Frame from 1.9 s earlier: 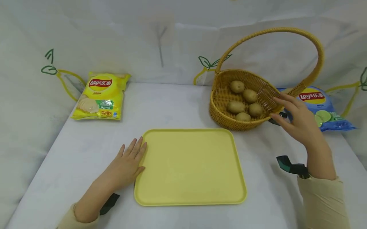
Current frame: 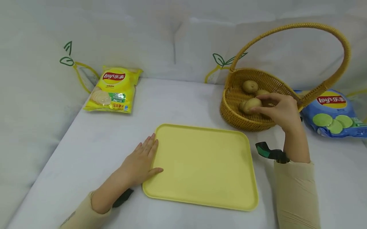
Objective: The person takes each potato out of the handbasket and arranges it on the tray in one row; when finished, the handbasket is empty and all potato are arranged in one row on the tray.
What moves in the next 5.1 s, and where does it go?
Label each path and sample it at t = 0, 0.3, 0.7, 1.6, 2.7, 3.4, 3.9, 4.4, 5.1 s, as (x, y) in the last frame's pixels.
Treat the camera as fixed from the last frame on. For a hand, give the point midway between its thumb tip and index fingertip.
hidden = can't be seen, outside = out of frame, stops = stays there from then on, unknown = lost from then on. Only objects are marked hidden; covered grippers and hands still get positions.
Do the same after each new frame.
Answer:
small brown potato: (252, 106) (225, 110) (193, 120) (169, 129) (165, 129) stops
right hand: (259, 104) (232, 108) (199, 119) (173, 125) (179, 119) (231, 105) (258, 95) (255, 99) (251, 106)

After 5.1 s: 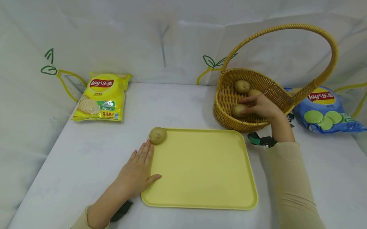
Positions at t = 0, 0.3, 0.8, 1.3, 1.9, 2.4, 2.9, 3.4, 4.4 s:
small brown potato: (240, 111) (239, 112) (241, 105) (240, 100) (229, 100) (208, 107) (185, 122) (178, 135) (179, 135)
right hand: (244, 106) (243, 108) (244, 102) (245, 98) (235, 98) (212, 106) (188, 121) (179, 133) (185, 134)

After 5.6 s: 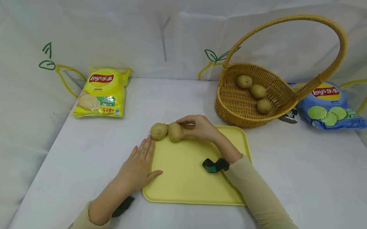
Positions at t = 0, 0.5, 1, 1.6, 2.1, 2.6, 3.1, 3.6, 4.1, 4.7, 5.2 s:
small brown potato: (264, 106) (264, 106) (264, 106) (264, 106) (264, 106) (264, 106) (263, 105) (263, 105) (262, 101) (264, 91) (246, 92)
right hand: (182, 130) (184, 128) (205, 112) (248, 100) (267, 97) (268, 99) (267, 102) (267, 103) (267, 100) (270, 89) (253, 92)

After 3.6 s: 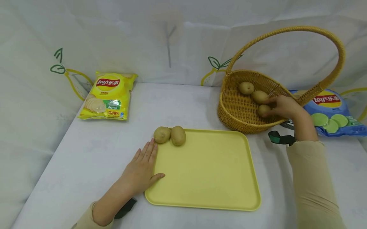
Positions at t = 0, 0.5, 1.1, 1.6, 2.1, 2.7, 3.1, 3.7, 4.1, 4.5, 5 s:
small brown potato: (264, 111) (264, 107) (265, 97) (248, 97) (218, 110) (198, 124) (195, 129) (193, 135) stops
right hand: (268, 109) (268, 105) (271, 95) (254, 98) (224, 111) (202, 126) (198, 130) (195, 137) (196, 136) (196, 136) (197, 132)

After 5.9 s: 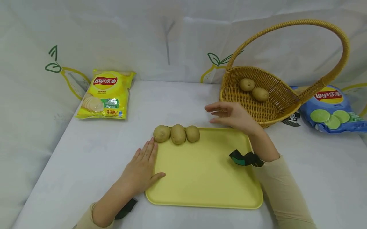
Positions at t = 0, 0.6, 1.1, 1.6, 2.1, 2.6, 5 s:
small brown potato: (260, 94) (260, 94) (260, 94) (260, 94) (258, 95) (259, 94) (214, 128)
right hand: (213, 115) (254, 93) (266, 89) (267, 88) (264, 90) (265, 92) (221, 128)

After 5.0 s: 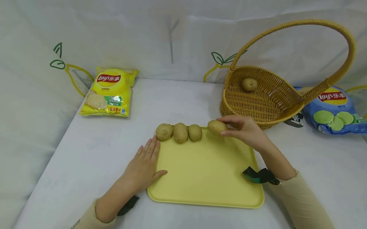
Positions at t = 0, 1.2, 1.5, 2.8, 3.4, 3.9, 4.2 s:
small brown potato: (217, 127) (214, 136) (216, 135) (210, 134) stops
right hand: (224, 127) (220, 136) (221, 135) (217, 135) (216, 135) (217, 133) (224, 125)

